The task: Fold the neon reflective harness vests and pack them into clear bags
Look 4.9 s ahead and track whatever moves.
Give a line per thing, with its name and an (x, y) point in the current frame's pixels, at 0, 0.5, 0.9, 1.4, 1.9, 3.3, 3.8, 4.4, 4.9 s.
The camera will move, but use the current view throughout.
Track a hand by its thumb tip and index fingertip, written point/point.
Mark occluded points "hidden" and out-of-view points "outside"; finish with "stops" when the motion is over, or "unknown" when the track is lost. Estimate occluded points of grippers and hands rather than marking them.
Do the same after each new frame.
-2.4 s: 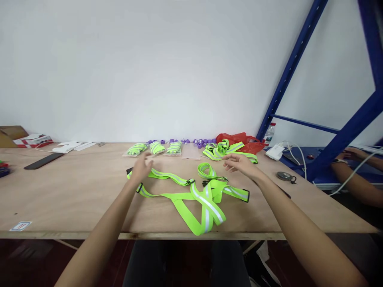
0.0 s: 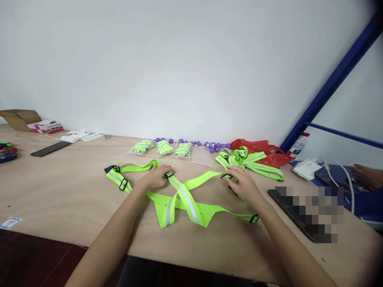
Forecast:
neon green reflective harness vest: (183, 195) (184, 185) (182, 187) (184, 190) (186, 186) hidden (214, 196) (197, 197) (196, 195)
left hand: (164, 178)/(175, 172) (165, 157)/(166, 155) (172, 165)/(174, 162) (170, 189)/(158, 198) (165, 183)/(166, 191) unknown
right hand: (223, 177)/(222, 177) (233, 156)/(235, 160) (216, 174)/(218, 176) (210, 220)/(206, 205) (220, 190)/(229, 203) unknown

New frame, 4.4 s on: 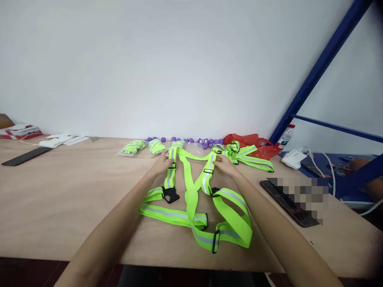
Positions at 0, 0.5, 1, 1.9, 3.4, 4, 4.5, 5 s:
neon green reflective harness vest: (193, 195) (191, 193) (189, 191) (181, 193) (180, 193) (182, 191) (177, 193) (175, 194)
left hand: (176, 157)/(172, 149) (172, 232)/(181, 209) (145, 229)/(155, 217) (152, 228)/(157, 206) (144, 221)/(149, 203) (224, 182)/(217, 170) (211, 170)/(205, 168) (195, 161)/(191, 169)
right hand: (211, 158)/(212, 155) (229, 239)/(223, 223) (247, 225)/(238, 214) (253, 231)/(243, 215) (237, 196)/(228, 180) (229, 180)/(226, 178) (216, 164)/(213, 163) (212, 185)/(208, 166)

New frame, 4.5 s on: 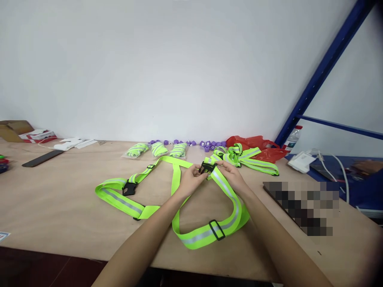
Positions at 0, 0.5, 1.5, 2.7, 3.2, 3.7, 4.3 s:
neon green reflective harness vest: (177, 195) (174, 196) (172, 188) (176, 178) (170, 182) (180, 180) (187, 181)
left hand: (210, 173)/(204, 170) (193, 163)/(189, 172) (173, 155)/(173, 160) (148, 148)/(148, 155) (160, 151)/(162, 153) (150, 173)/(152, 174) (159, 190)/(157, 192)
right hand: (215, 166)/(212, 165) (212, 188)/(208, 169) (210, 190)/(214, 193) (228, 165)/(229, 167) (208, 180)/(208, 179) (230, 167)/(232, 165) (239, 169)/(239, 166)

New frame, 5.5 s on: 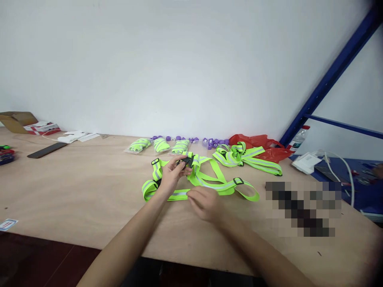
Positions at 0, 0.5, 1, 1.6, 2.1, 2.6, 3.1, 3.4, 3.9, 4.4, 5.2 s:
neon green reflective harness vest: (197, 179) (194, 186) (208, 181) (210, 176) (211, 176) (229, 176) (192, 184) (179, 195) (193, 197) (194, 197) (192, 192)
left hand: (186, 162)/(184, 154) (161, 152)/(162, 145) (174, 163)/(172, 148) (195, 186)/(200, 184) (186, 187)/(180, 183) (168, 160)/(169, 167) (100, 120)/(114, 121) (33, 88)/(58, 86) (135, 136)/(140, 136) (149, 156)/(143, 145) (252, 224)/(253, 202)
right hand: (190, 196)/(183, 192) (197, 234)/(188, 225) (235, 200)/(234, 196) (223, 200)/(212, 184) (240, 178)/(242, 171) unknown

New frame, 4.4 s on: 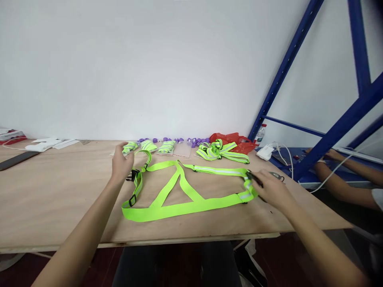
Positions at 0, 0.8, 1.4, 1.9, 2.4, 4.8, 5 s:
left hand: (141, 155)/(135, 145) (228, 201)/(229, 185) (218, 196)/(215, 185) (210, 216)/(209, 204) (208, 218)/(207, 205) (208, 216)/(209, 212) unknown
right hand: (249, 180)/(248, 176) (241, 204)/(240, 188) (240, 209)/(237, 195) (242, 212)/(239, 201) (244, 215)/(237, 202) (192, 160)/(190, 161) (184, 160)/(186, 158)

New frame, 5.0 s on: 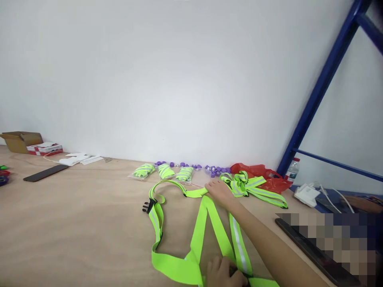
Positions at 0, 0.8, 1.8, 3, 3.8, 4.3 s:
neon green reflective harness vest: (203, 233) (205, 237) (202, 240) (210, 242) (219, 242) (219, 243)
right hand: (205, 193)/(207, 191) outside/(239, 278) outside/(235, 279) outside/(168, 272) (243, 277)/(233, 274) outside/(252, 279)

